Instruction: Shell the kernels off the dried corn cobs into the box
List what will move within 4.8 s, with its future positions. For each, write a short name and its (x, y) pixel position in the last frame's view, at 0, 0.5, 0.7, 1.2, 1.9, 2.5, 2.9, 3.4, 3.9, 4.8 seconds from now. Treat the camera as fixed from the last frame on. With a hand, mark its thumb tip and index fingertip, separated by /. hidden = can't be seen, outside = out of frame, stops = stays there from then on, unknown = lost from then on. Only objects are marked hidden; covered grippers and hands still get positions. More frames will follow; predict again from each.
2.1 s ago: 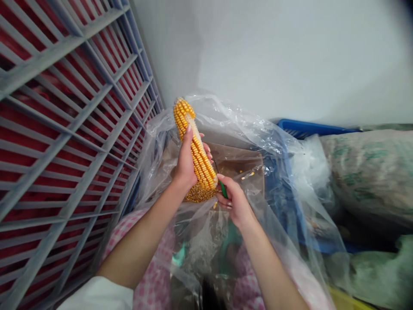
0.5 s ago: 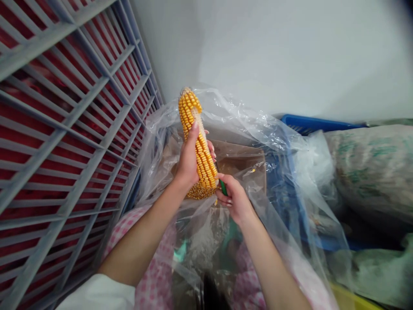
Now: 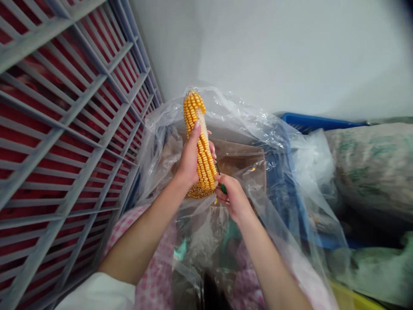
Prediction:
dried yellow corn cob: (201, 143) (193, 139) (192, 140) (205, 145) (209, 160) (202, 144) (205, 149) (206, 153) (202, 143) (205, 144)
small green-handled screwdriver: (222, 186) (226, 175) (218, 176) (220, 182) (225, 179) (222, 180) (219, 183) (220, 183) (224, 182) (220, 186)
left hand: (198, 122)/(211, 134) (185, 119)/(198, 131) (186, 119)/(199, 131) (204, 129)/(210, 143) (202, 134)/(214, 148) (197, 129)/(207, 139) (203, 135)/(211, 148) (201, 134)/(212, 147) (196, 132)/(207, 140) (197, 130)/(210, 143)
right hand: (215, 176)/(217, 183) (228, 172)/(221, 177) (221, 179)/(215, 183) (222, 184)/(220, 198) (228, 183)/(225, 193) (226, 185)/(224, 191) (222, 188)/(223, 197) (223, 188)/(224, 198) (230, 186)/(223, 193) (225, 193)/(225, 201)

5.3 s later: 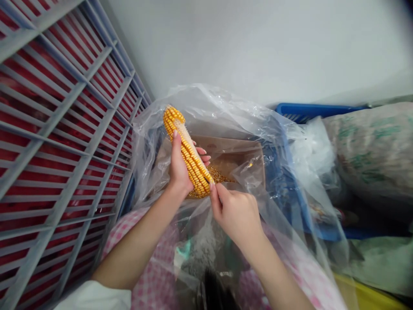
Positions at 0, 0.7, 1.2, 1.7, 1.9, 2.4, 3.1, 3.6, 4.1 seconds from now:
dried yellow corn cob: (190, 153) (191, 155) (193, 157) (195, 160) (196, 161) (198, 162) (201, 166) (204, 168) (205, 168)
left hand: (175, 133)/(195, 145) (177, 133)/(196, 145) (180, 131)/(199, 145) (185, 133)/(201, 147) (188, 134)/(202, 149) (193, 135)/(206, 151) (200, 138)/(210, 155) (205, 141)/(214, 158) (204, 140)/(214, 156)
right hand: (214, 187)/(217, 200) (215, 187)/(221, 203) (214, 185)/(222, 200) (213, 183)/(221, 196) (213, 182)/(222, 196) (213, 183)/(222, 196) (214, 185)/(223, 196) (216, 183)/(226, 196) (216, 183)/(227, 194)

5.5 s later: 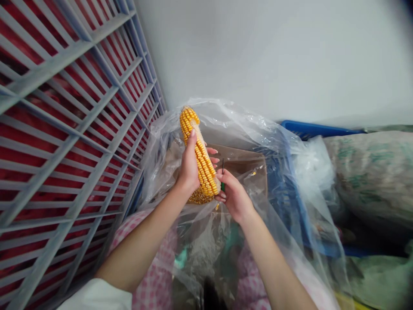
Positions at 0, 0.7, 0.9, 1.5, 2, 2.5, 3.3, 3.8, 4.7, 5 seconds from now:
dried yellow corn cob: (201, 154) (203, 154) (201, 153) (203, 154) (205, 154) (204, 153) (204, 158) (208, 163) (214, 166) (208, 163)
small green-handled screwdriver: (223, 182) (221, 184) (222, 185) (221, 186) (222, 186) (221, 187) (231, 176) (229, 178) hidden hidden
left hand: (191, 132)/(206, 144) (198, 132)/(210, 146) (194, 131)/(209, 145) (201, 134)/(211, 148) (202, 133)/(212, 148) (203, 135)/(212, 147) (194, 137)/(209, 149) (201, 141)/(216, 157) (205, 144)/(220, 160) (198, 140)/(214, 153)
right hand: (215, 175)/(220, 179) (215, 177)/(217, 179) (217, 181)/(220, 180) (217, 178)/(218, 181) (217, 175)/(217, 181) (216, 175)/(215, 180) (220, 171)/(222, 175) (214, 171)/(215, 179) (225, 168)/(217, 179) (232, 162)/(219, 173)

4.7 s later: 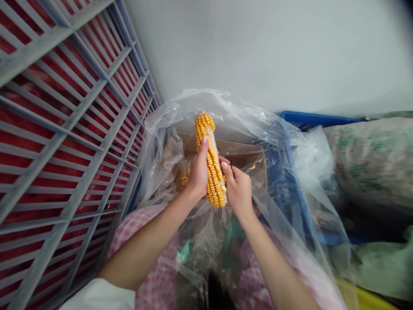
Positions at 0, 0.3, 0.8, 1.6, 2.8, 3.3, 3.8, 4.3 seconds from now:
dried yellow corn cob: (212, 160) (206, 158) (202, 155) (200, 157) (279, 182) (259, 200) (253, 203) (255, 202)
small green-handled screwdriver: hidden hidden (233, 169) (226, 179) (353, 158) hidden hidden hidden
left hand: (202, 138)/(218, 154) (194, 134)/(212, 148) (189, 132)/(206, 144) (191, 131)/(205, 144) (229, 187)/(234, 178) (253, 170)/(251, 165) (252, 170)/(248, 176) (252, 176)/(252, 177)
right hand: (223, 163)/(216, 174) (231, 156)/(218, 168) (220, 164)/(216, 167) (217, 174)/(210, 169) (328, 152)/(312, 149) (280, 151)/(265, 156) (259, 156)/(244, 158) (262, 153)/(248, 158)

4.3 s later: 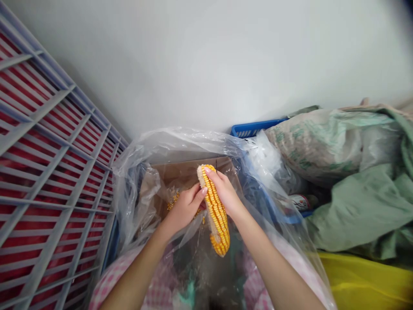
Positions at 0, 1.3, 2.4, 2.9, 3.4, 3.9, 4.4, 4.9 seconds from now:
dried yellow corn cob: (215, 210) (210, 215) (215, 216) (214, 217) (208, 212) stops
left hand: (207, 189)/(212, 189) (196, 185)/(201, 200) (203, 194)/(201, 201) (203, 192)/(202, 206) (205, 193)/(206, 194) (203, 195)/(207, 202) (203, 201)/(209, 205) (202, 201)/(210, 204)
right hand: (206, 170)/(202, 176) (205, 169)/(200, 177) (203, 173)/(200, 181) (204, 174)/(201, 181) (203, 172)/(198, 178) (205, 176)/(200, 181) (206, 180)/(200, 188) (207, 179)/(203, 190)

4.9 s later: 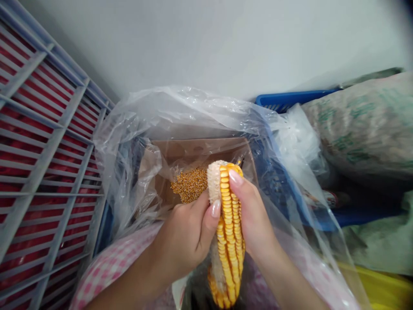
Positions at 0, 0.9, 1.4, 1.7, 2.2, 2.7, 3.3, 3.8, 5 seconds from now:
dried yellow corn cob: (226, 232) (223, 229) (220, 219) (220, 213) (221, 214) (216, 211) (225, 205) (225, 207) (154, 181)
small green-handled screwdriver: (240, 164) (240, 166) (243, 163) (245, 161) hidden hidden hidden hidden (198, 200)
left hand: (217, 207)/(225, 207) (217, 199)/(222, 204) (204, 183)/(203, 168) (223, 197)/(220, 201) (213, 190)/(215, 214) (208, 177)/(216, 193) (222, 189)/(225, 205) (218, 182)/(233, 200) (123, 130)/(142, 146)
right hand: (229, 174)/(218, 189) (228, 173)/(218, 183) (235, 163)/(223, 168) (235, 163)/(224, 173) (217, 166)/(219, 173) (224, 163)/(219, 165) (230, 161)/(226, 166) (243, 155)/(230, 159) (198, 203)/(200, 209)

